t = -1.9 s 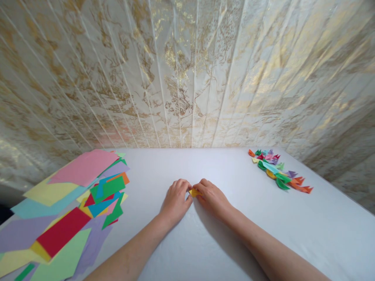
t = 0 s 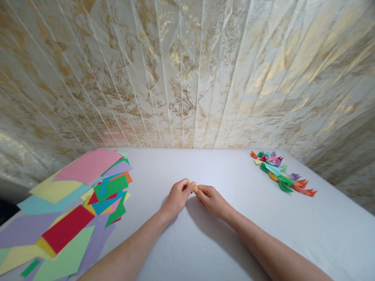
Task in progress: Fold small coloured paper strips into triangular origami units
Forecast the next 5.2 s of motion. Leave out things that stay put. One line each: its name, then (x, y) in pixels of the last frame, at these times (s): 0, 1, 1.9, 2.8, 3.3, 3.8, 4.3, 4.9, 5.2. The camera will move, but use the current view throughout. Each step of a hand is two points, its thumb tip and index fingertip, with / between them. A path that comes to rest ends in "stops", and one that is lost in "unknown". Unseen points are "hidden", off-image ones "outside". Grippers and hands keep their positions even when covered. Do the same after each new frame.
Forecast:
left hand: (195, 183)/(190, 193) (192, 179)/(192, 190) (195, 185)/(195, 191) (197, 188)/(199, 193) (194, 186)/(192, 184) (194, 188)/(192, 186) (188, 186)/(192, 183) stops
right hand: (193, 188)/(199, 201) (194, 188)/(195, 197) (201, 184)/(201, 185) (202, 187)/(200, 184) (201, 188)/(199, 183) (201, 191)/(195, 185) (201, 191)/(195, 186) stops

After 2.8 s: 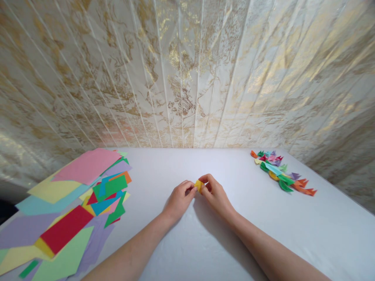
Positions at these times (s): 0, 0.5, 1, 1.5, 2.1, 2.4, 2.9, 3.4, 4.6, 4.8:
left hand: (197, 188)/(199, 193) (193, 186)/(192, 183) (194, 187)/(191, 186) (188, 186)/(192, 182) (189, 185)/(193, 182) (188, 186)/(193, 182) (188, 185)/(193, 182) (190, 185)/(193, 183) (196, 190)/(195, 185) (196, 190)/(196, 186)

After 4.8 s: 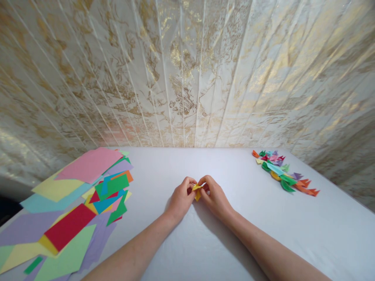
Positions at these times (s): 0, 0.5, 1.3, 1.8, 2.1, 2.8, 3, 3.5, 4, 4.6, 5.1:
left hand: (197, 190)/(197, 186) (195, 185)/(195, 187) (195, 185)/(193, 193) (194, 185)/(195, 188) (195, 187)/(197, 189) (194, 186)/(194, 191) (194, 184)/(194, 190) (195, 185)/(196, 190) (196, 187)/(197, 189) (197, 186)/(199, 186) (198, 185)/(199, 185)
right hand: (202, 189)/(199, 187) (201, 182)/(199, 187) (199, 183)/(199, 187) (200, 182)/(200, 186) (198, 186)/(200, 188) (198, 189)/(199, 191) (199, 186)/(198, 191) stops

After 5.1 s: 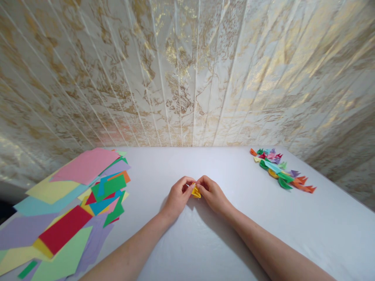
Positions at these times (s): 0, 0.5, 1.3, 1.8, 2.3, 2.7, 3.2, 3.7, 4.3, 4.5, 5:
small folded yellow paper: (196, 192) (195, 191) (195, 188) (196, 189) (196, 189) (196, 189) (195, 185) stops
right hand: (197, 185)/(197, 188) (197, 186)/(197, 189) (197, 190)/(194, 181) (197, 191)/(191, 180) (198, 190)/(192, 180) (196, 189)/(193, 183) (198, 186)/(196, 184) (199, 186)/(197, 188) (197, 187)/(196, 189) (197, 187)/(196, 188) (199, 182)/(200, 184)

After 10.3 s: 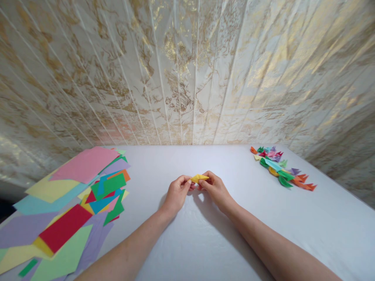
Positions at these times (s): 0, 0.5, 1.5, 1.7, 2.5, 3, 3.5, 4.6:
small folded yellow paper: (198, 179) (200, 177) (197, 185) (198, 188) stops

